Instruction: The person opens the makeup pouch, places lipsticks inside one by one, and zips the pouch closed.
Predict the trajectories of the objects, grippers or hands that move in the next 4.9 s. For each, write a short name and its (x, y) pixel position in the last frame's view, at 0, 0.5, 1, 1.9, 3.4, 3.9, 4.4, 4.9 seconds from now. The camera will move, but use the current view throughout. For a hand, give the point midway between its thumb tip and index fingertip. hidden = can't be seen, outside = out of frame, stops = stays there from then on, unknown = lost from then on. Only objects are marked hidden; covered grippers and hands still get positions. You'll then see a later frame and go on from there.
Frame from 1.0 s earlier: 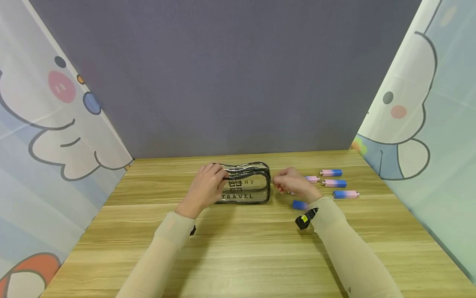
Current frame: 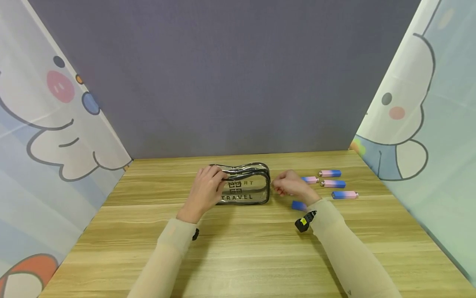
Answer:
blue and pink lipstick: (305, 206) (305, 206) (305, 206) (305, 206) (300, 201) (294, 196) (287, 189) (280, 180)
right hand: (273, 188) (277, 190) (285, 200) (302, 209) (296, 206) (290, 200) (285, 192) (277, 183)

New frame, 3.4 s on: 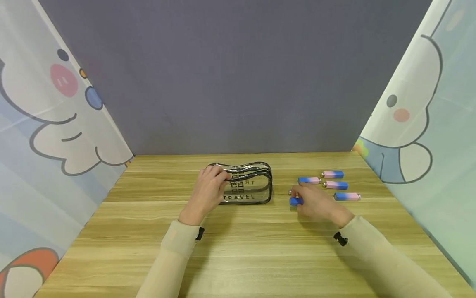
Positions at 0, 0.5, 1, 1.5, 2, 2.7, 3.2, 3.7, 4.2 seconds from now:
blue and pink lipstick: (302, 202) (297, 197) (290, 190) (284, 180) (276, 172) (264, 163) (253, 159) (245, 161) (241, 166)
right hand: (298, 207) (293, 200) (287, 193) (281, 183) (272, 174) (261, 163) (249, 160) (240, 161) (236, 167)

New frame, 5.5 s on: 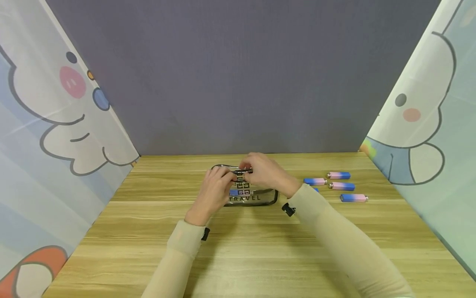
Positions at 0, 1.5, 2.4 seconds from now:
right hand: (242, 175) (286, 181) (300, 188)

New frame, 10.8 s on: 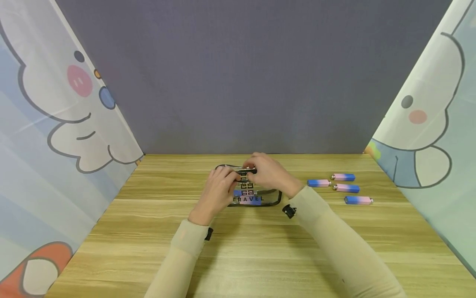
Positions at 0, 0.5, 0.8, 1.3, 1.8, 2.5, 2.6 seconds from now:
right hand: (245, 173) (247, 171) (253, 171) (268, 168) (282, 164) (299, 168) (301, 169)

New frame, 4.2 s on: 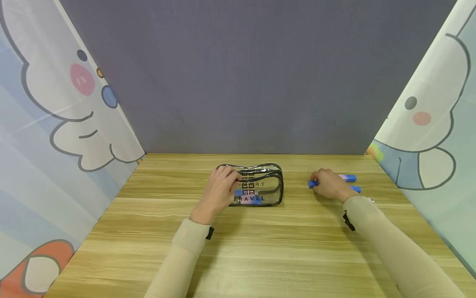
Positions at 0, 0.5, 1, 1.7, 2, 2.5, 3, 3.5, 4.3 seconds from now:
blue and pink lipstick: (320, 185) (317, 186) (312, 188) (306, 185) (304, 183) (300, 178) (297, 171) (292, 165) (277, 157)
right hand: (315, 187) (313, 189) (307, 190) (301, 188) (299, 184) (297, 180) (294, 173) (288, 164) (272, 158)

